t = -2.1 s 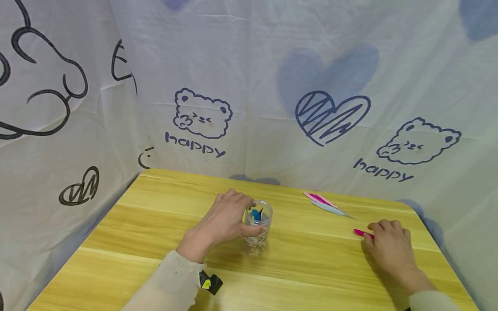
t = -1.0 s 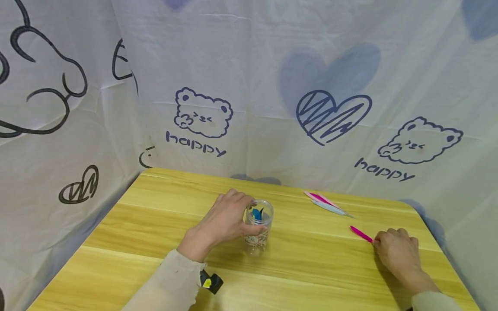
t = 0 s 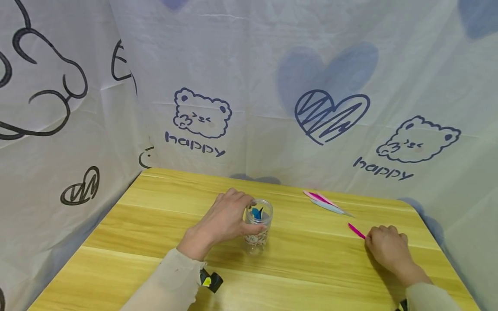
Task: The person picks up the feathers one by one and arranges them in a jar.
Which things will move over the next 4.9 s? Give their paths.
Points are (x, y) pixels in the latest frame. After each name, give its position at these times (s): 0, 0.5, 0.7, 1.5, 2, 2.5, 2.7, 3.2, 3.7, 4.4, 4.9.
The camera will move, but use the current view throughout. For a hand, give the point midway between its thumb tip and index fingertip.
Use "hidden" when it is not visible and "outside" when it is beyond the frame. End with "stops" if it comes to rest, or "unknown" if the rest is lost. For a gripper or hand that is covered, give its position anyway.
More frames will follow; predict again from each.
magenta feather: (359, 232) (361, 230) (360, 231) (352, 228) (347, 222) (334, 217) (324, 212) (299, 198) (273, 187) (257, 192) (263, 194)
right hand: (361, 234) (360, 232) (359, 232) (353, 230) (349, 225) (335, 217) (327, 212) (300, 201) (275, 192) (259, 195) (264, 199)

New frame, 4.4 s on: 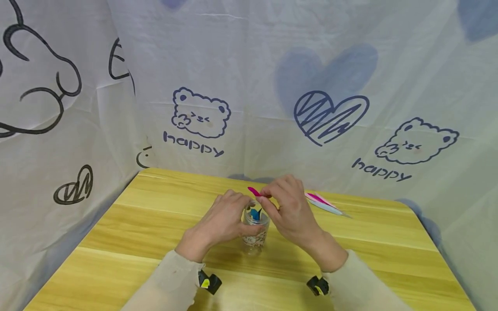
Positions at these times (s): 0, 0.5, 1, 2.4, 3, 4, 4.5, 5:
magenta feather: (256, 193) (262, 195) (263, 200) (261, 216) stops
right hand: (258, 196) (262, 200) (262, 203) (273, 201) (298, 202) (330, 202) (329, 206) (329, 212)

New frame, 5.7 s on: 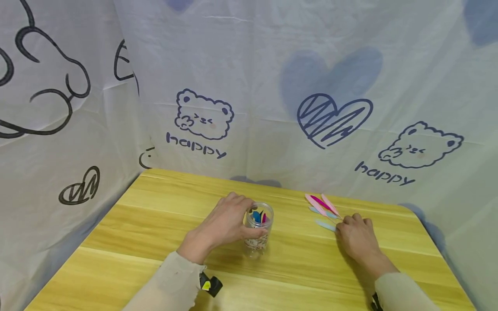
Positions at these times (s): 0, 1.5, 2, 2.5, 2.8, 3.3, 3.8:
light blue feather: (327, 225) (327, 231) (327, 229) (326, 229) (322, 220) (312, 218) (292, 205)
right hand: (332, 227) (334, 231) (335, 232) (334, 226) (331, 221) (322, 214) (302, 200)

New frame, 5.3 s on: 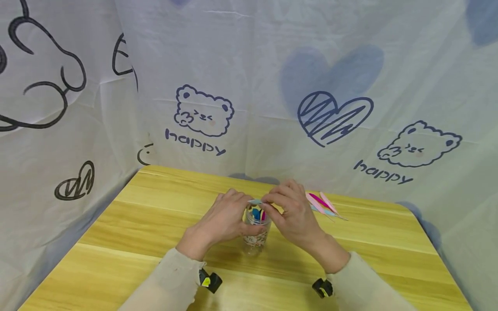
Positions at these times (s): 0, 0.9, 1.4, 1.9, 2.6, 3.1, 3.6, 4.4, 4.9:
right hand: (259, 202) (265, 204) (263, 206) (265, 207) (273, 202) (290, 202) (314, 204) (324, 207) (322, 213)

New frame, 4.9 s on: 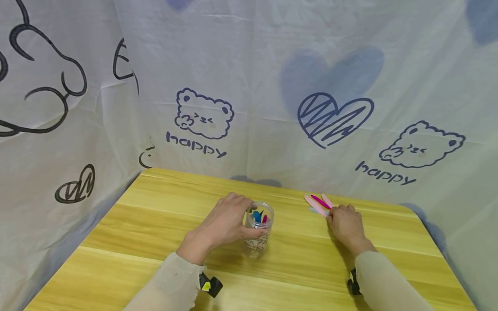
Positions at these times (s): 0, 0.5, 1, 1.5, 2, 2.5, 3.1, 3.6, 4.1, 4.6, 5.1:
pale pink feather: (317, 206) (318, 219) (324, 224) (320, 223) (319, 224) (321, 222) (321, 223) (322, 223) (320, 226) hidden hidden
light blue feather: (318, 213) (324, 225) (326, 230) (323, 229) hidden hidden hidden hidden (325, 230) (327, 233) (338, 238)
right hand: (323, 214) (328, 226) (331, 226) (324, 225) (323, 227) (325, 226) (324, 226) (325, 223) (323, 227) (325, 222) (323, 218)

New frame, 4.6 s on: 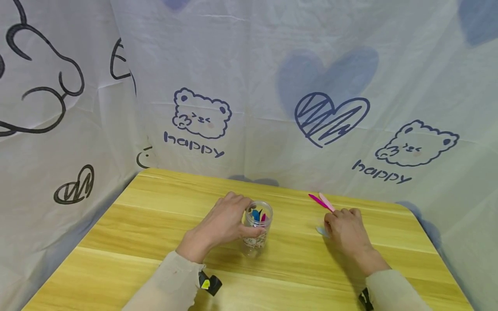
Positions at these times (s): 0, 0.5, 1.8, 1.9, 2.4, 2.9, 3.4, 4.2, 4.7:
pale pink feather: hidden hidden (283, 194) (279, 190) (264, 187) (258, 193) (262, 214) (265, 220) (265, 220)
right hand: (322, 220) (320, 216) (287, 195) (281, 193) (264, 191) (260, 197) (262, 201) (287, 204) (326, 209)

